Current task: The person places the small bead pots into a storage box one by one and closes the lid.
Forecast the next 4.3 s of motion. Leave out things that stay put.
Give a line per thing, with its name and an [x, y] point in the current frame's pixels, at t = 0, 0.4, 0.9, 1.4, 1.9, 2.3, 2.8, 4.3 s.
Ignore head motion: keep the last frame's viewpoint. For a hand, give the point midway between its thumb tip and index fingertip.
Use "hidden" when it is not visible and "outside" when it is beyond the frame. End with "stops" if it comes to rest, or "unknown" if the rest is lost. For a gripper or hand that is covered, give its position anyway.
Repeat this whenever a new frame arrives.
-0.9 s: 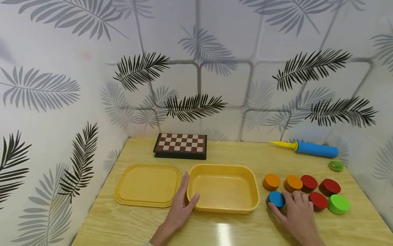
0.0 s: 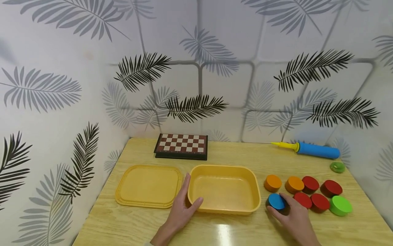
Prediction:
small blue bead pot: [276, 202] [276, 201] [275, 187] [245, 180] [219, 178] [208, 180] [203, 180] [201, 178]
right hand: [267, 193] [268, 192] [267, 180] [239, 176] [216, 175] [206, 178] [201, 178] [254, 162]

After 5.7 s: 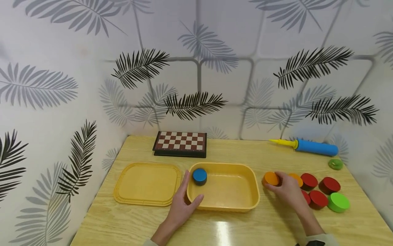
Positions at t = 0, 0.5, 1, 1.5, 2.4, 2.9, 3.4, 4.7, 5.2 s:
small orange bead pot: [271, 180] [269, 179] [271, 176] [270, 169] [232, 175] [220, 179] [215, 177] stops
right hand: [264, 174] [263, 174] [265, 171] [263, 164] [229, 172] [218, 177] [214, 176] [238, 166] [270, 171]

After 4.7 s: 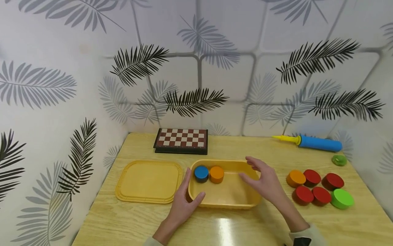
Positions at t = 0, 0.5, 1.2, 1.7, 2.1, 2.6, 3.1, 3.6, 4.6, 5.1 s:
small red bead pot: [303, 195] [303, 195] [304, 195] [299, 196] [296, 197] [295, 197] [293, 194] [284, 181] [238, 173] [232, 175]
right hand: [240, 163] [272, 168] [293, 182] [288, 186] [287, 188] [286, 188] [285, 185] [276, 174] [235, 170] [229, 173]

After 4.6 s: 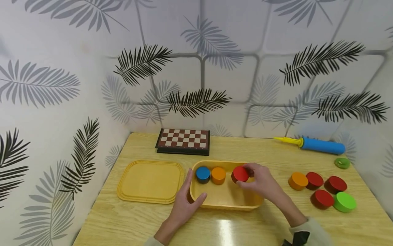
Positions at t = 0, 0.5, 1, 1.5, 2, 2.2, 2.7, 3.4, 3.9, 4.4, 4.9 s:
small orange bead pot: [298, 180] [298, 180] [298, 180] [298, 180] [298, 180] [298, 180] [298, 180] [296, 182] [292, 184] [290, 184] [288, 180]
right hand: [237, 172] [230, 175] [230, 173] [243, 164] [258, 163] [264, 165] [286, 167] [287, 173] [283, 177] [282, 177] [278, 173]

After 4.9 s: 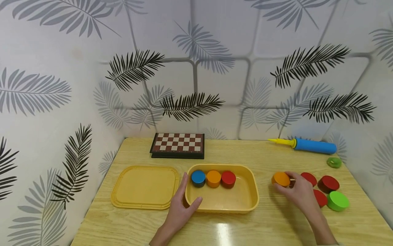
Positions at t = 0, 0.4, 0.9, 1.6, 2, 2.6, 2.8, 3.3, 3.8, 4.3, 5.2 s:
small orange bead pot: [281, 180] [272, 174] [255, 174] [245, 176] [243, 178] stops
small red bead pot: [320, 198] [320, 198] [320, 198] [320, 198] [320, 198] [320, 198] [320, 198] [320, 198] [320, 198] [320, 198] [309, 199]
right hand: [272, 174] [264, 170] [250, 170] [240, 173] [238, 175] [237, 177] [237, 177] [242, 171] [270, 170] [302, 181] [301, 188]

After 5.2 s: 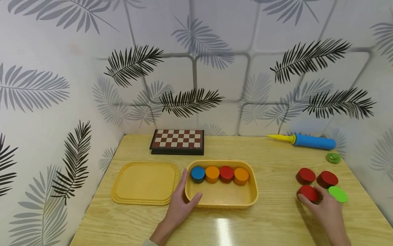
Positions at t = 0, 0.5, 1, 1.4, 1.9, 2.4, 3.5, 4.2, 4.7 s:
small red bead pot: [308, 194] [307, 194] [306, 194] [304, 193] [292, 184] [274, 175] [213, 189] [199, 191] [197, 191]
right hand: [299, 184] [298, 186] [298, 186] [296, 185] [285, 178] [267, 171] [211, 186] [199, 186] [206, 181]

